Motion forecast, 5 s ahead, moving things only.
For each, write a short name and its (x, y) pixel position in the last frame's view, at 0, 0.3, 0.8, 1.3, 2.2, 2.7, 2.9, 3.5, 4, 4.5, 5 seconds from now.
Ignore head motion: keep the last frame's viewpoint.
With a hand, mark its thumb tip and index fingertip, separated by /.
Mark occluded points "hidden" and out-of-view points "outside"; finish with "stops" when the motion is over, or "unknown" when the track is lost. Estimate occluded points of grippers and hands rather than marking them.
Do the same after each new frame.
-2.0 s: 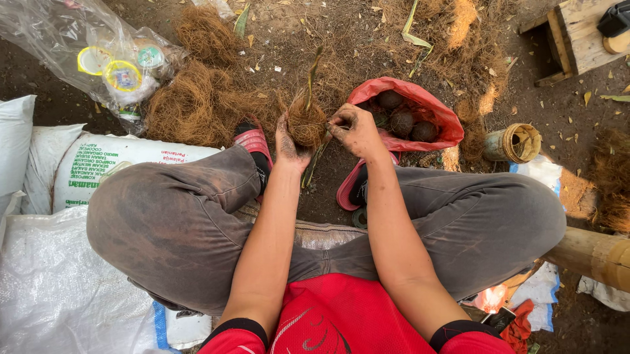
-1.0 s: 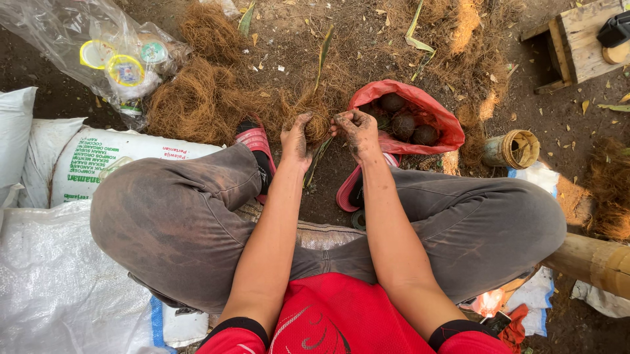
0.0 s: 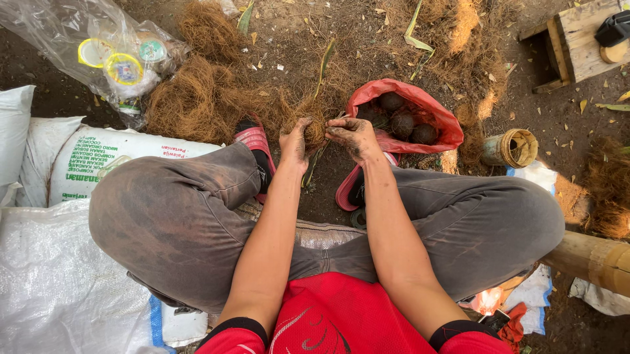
left hand: (308, 119)/(302, 121) (311, 119)/(307, 120) (314, 117)/(303, 113) (315, 117)/(301, 108) (319, 121)/(303, 110) (320, 121)/(303, 113) (319, 122)/(306, 114) (317, 120)/(309, 114) (322, 123)/(311, 117) (319, 124)/(314, 121) (317, 123)/(316, 123)

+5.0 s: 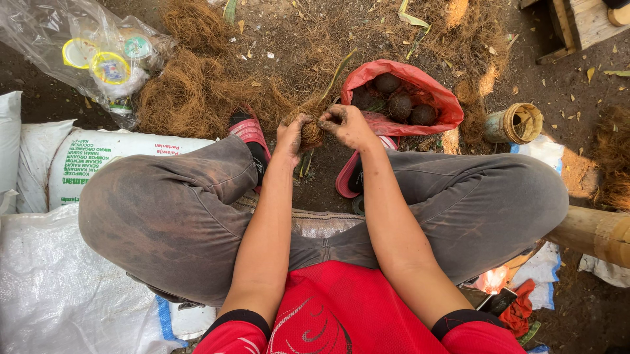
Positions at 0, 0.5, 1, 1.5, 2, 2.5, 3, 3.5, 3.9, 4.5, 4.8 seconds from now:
coconut-fiber ball with a leaf: (309, 126) (306, 124) (309, 127) (307, 118) (315, 111) (313, 115) (326, 109) (326, 102) (321, 86) (303, 63) (291, 47)
left hand: (307, 116)/(307, 116) (300, 111)/(296, 115) (309, 115)/(295, 113) (289, 111)/(281, 108) (290, 112)/(291, 103) (294, 107)/(290, 106) (292, 113)/(294, 110) (294, 120)/(292, 118) (295, 121)/(292, 118) (295, 122)/(295, 121) (294, 125)/(293, 124)
right hand: (322, 126)/(324, 122) (317, 121)/(320, 116) (318, 117)/(317, 114) (351, 85)/(343, 92) (305, 119)/(323, 99) (301, 125)/(323, 99) (314, 115)/(339, 99) (323, 105)/(343, 94) (319, 87)/(337, 79) (302, 60)/(324, 62) (289, 47)/(310, 50)

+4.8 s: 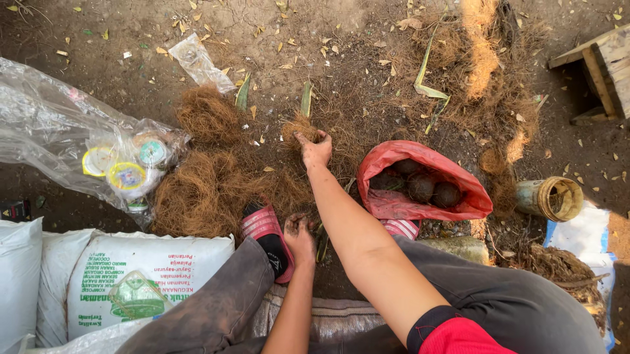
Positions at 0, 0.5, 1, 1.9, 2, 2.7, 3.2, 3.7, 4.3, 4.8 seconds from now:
coconut-fiber ball with a leaf: (299, 134) (290, 120) stops
green snake plant leaf cutting: (324, 219) (324, 219) (324, 219) (324, 219) (324, 219) (333, 204) (328, 210) (331, 212) (338, 194) (348, 184)
left hand: (303, 219)/(302, 217) (303, 222)/(302, 221) (305, 222)/(303, 221) (315, 232)/(310, 230) (322, 241)/(315, 237) (328, 252)/(323, 246) (326, 247)/(323, 243) (326, 243)/(322, 241) (327, 243)/(319, 233) (330, 238)/(329, 231)
right hand: (296, 137)/(318, 135) (289, 124)/(306, 111) (290, 131)/(306, 110) (340, 159)/(338, 151) (344, 176)/(342, 170) (330, 228)/(341, 215) (334, 213)/(347, 197) (347, 216)/(353, 206) (356, 204)/(363, 193) (360, 211)/(372, 202)

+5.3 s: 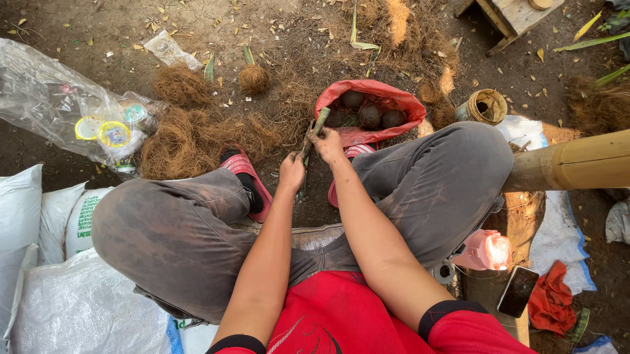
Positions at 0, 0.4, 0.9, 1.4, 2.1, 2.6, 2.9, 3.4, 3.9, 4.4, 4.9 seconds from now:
green snake plant leaf cutting: (314, 134) (290, 123) (292, 118) (293, 118) (301, 107) (304, 107) (305, 107) (292, 105) (263, 107) (271, 106) (297, 96)
dark clump of soil: (336, 118) (336, 118) (336, 118) (336, 118) (336, 118) (330, 118) (338, 116) (329, 114) (321, 120) (319, 123) (308, 133)
left hand: (300, 152)/(301, 154) (294, 151)/(291, 149) (294, 144)/(291, 141) (291, 143)/(291, 138) (300, 134)/(297, 127) (300, 135)/(299, 129) (302, 134)/(302, 129) (310, 126)/(302, 125) (301, 125)/(292, 126) (289, 133)/(291, 132) (285, 131)/(297, 131)
right hand: (308, 133)/(308, 133) (311, 142)/(312, 144) (318, 137)/(319, 137) (328, 130)/(328, 128) (318, 123)/(327, 106) (323, 126)/(334, 107) (329, 114)/(343, 111) (335, 111)/(341, 104) (313, 120)/(316, 105) (314, 128)/(321, 112) (308, 136)/(311, 123)

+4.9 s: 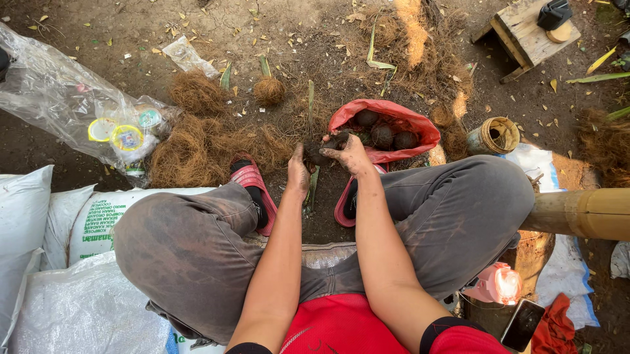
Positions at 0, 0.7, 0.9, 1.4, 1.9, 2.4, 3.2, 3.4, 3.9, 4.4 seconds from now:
green snake plant leaf cutting: (311, 111) (302, 109) (302, 107) (328, 109) (328, 119) (330, 119) (334, 120) (330, 119) (321, 119) (330, 126)
dark clump of soil: (320, 149) (311, 154) (308, 153) (307, 149) (311, 151) (319, 153) stops
left hand: (298, 146)/(309, 147) (301, 147)/(304, 144) (299, 145)/(302, 142) (312, 151)/(307, 137) (320, 157)/(302, 139) (322, 157)/(313, 144) (317, 160)/(309, 143) (306, 154)/(292, 141) (299, 155)/(296, 150) (286, 156)/(291, 154)
right hand: (322, 154)/(326, 141) (317, 149)/(329, 134) (312, 146)/(315, 138) (314, 141)/(310, 141) (323, 142)/(315, 143) (334, 135)/(318, 138) (322, 139)/(316, 144) (316, 142)/(314, 146) (315, 144)/(310, 144) (314, 149)/(311, 147)

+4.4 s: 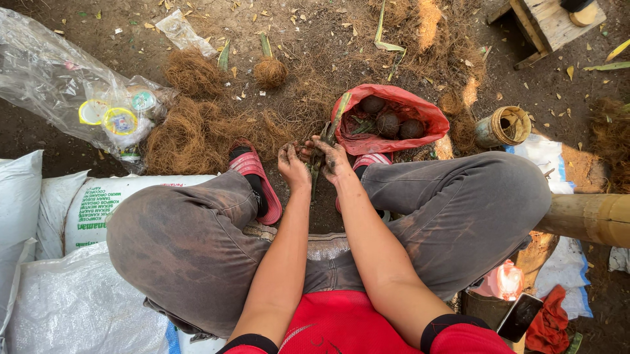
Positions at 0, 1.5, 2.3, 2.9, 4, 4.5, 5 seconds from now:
green snake plant leaf cutting: (337, 117) (335, 119) (322, 118) (315, 127) (333, 133) (303, 133) (329, 131)
left hand: (290, 147)/(294, 144) (293, 151)/(298, 150) (297, 152)/(299, 149) (311, 147)/(322, 149) (320, 142)/(329, 139) (306, 140)/(302, 143) (295, 142)/(302, 145)
right hand: (319, 140)/(316, 139) (313, 148)/(321, 151) (310, 149)/(316, 151) (331, 138)/(318, 147) (333, 136)/(318, 131) (305, 156)/(306, 137) (308, 148)/(319, 153)

